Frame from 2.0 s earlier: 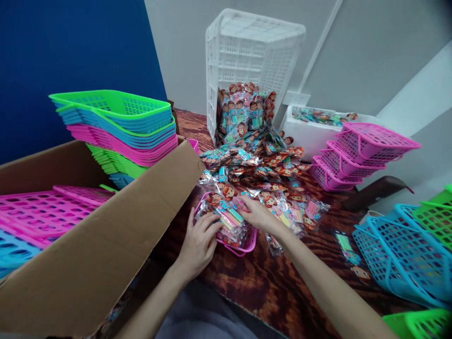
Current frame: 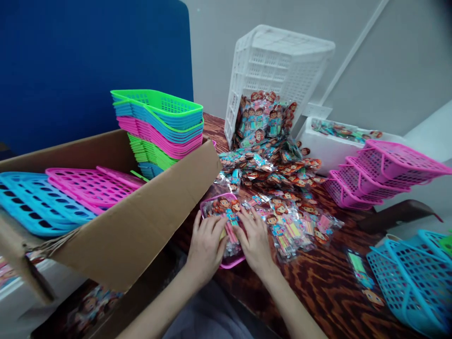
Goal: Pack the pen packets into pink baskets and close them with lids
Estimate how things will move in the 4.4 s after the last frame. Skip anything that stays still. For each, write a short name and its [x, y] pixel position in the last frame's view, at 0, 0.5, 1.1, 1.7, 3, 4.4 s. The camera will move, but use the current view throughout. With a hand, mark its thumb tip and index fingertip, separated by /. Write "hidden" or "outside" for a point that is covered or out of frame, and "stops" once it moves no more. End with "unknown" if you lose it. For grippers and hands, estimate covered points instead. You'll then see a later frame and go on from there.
left hand: [226, 234]/[229, 223] [225, 257]/[231, 235] [218, 236]/[225, 219] [212, 242]/[217, 235] [204, 226]/[207, 216] [227, 238]/[223, 217]
right hand: [237, 225]/[236, 211] [228, 226]/[226, 208] [227, 230]/[229, 206] [236, 222]/[229, 213] [239, 221]/[233, 210] [236, 227]/[232, 210]

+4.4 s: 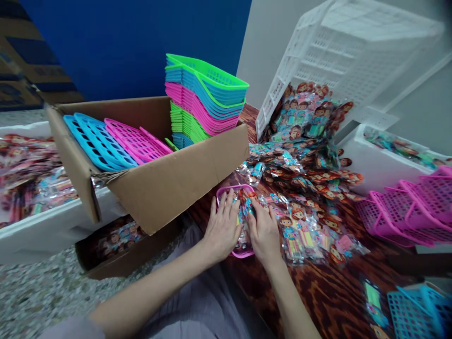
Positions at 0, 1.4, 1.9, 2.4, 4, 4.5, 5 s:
bunch of pen packets: [242, 215] hidden [242, 222] hidden [234, 218] [246, 227] [229, 212]
pink perforated lid: [155, 141] [155, 141] [143, 131] [264, 199] [257, 223] [253, 224] [249, 224]
right hand: [251, 214]/[251, 197] [170, 142]/[166, 147] [159, 129]/[160, 129] [295, 226]/[295, 215] [263, 201]/[260, 198] unknown

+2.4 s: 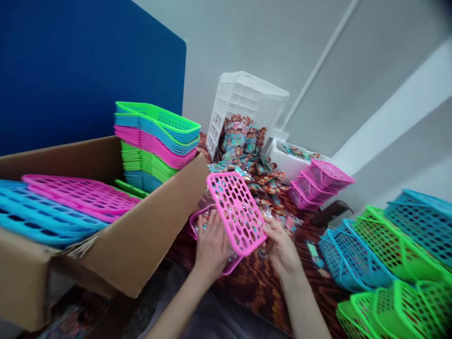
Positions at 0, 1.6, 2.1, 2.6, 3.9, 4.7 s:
bunch of pen packets: hidden [217, 238] [228, 242] [210, 235] hidden hidden
pink basket: [213, 241] [222, 245] [226, 244] [226, 244] [217, 247] [219, 247]
pink perforated lid: [237, 212] [235, 234] [232, 236] [229, 238] [221, 237] [221, 231]
right hand: [262, 223]/[260, 216] [235, 213]/[231, 211] unknown

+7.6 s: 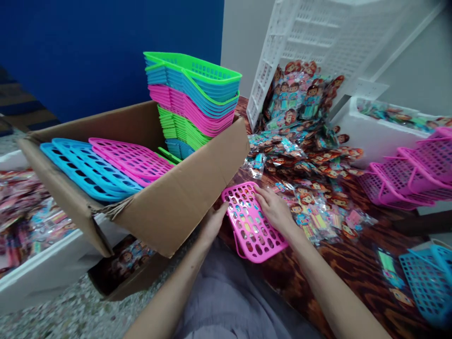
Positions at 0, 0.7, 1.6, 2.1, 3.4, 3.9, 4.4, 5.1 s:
pink basket: [252, 229] [249, 227] [256, 220] [255, 222] [262, 233] [263, 232] [270, 243] [272, 251]
pink perforated lid: [254, 221] [250, 219] [258, 213] [256, 214] [263, 225] [264, 226] [270, 239] [273, 242]
left hand: [227, 201]/[227, 198] [260, 250]/[264, 225] [269, 248]/[280, 237] [267, 216]/[269, 197] [257, 194]/[252, 201] [256, 194]/[251, 201] [259, 209]/[254, 217] [262, 214]/[252, 221]
right hand: [254, 196]/[251, 189] [259, 200]/[255, 197] [284, 238]/[296, 223] [287, 231]/[291, 215] [303, 216]/[296, 217] [304, 228]/[299, 241] [305, 244]/[301, 257] [297, 257]/[292, 272]

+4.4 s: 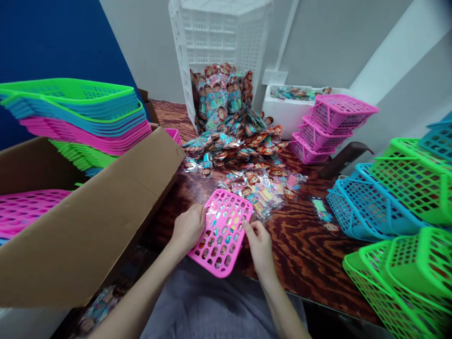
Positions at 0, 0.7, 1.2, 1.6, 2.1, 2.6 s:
left hand: [205, 208]/[206, 217] [206, 212]/[199, 222] [206, 225]/[204, 217] [205, 229]/[209, 221] [205, 251]/[203, 266] [207, 242]/[207, 267]
right hand: [245, 223]/[248, 236] [241, 238]/[244, 252] [245, 251]/[249, 256] [242, 253]/[245, 265] [233, 264]/[233, 267] [245, 243]/[245, 239]

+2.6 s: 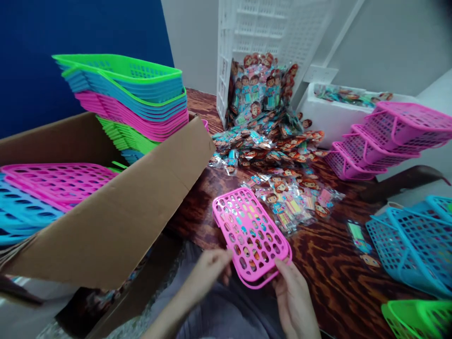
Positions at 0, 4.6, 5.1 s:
pink basket: [250, 242] outside outside
pink perforated lid: [250, 234] outside outside

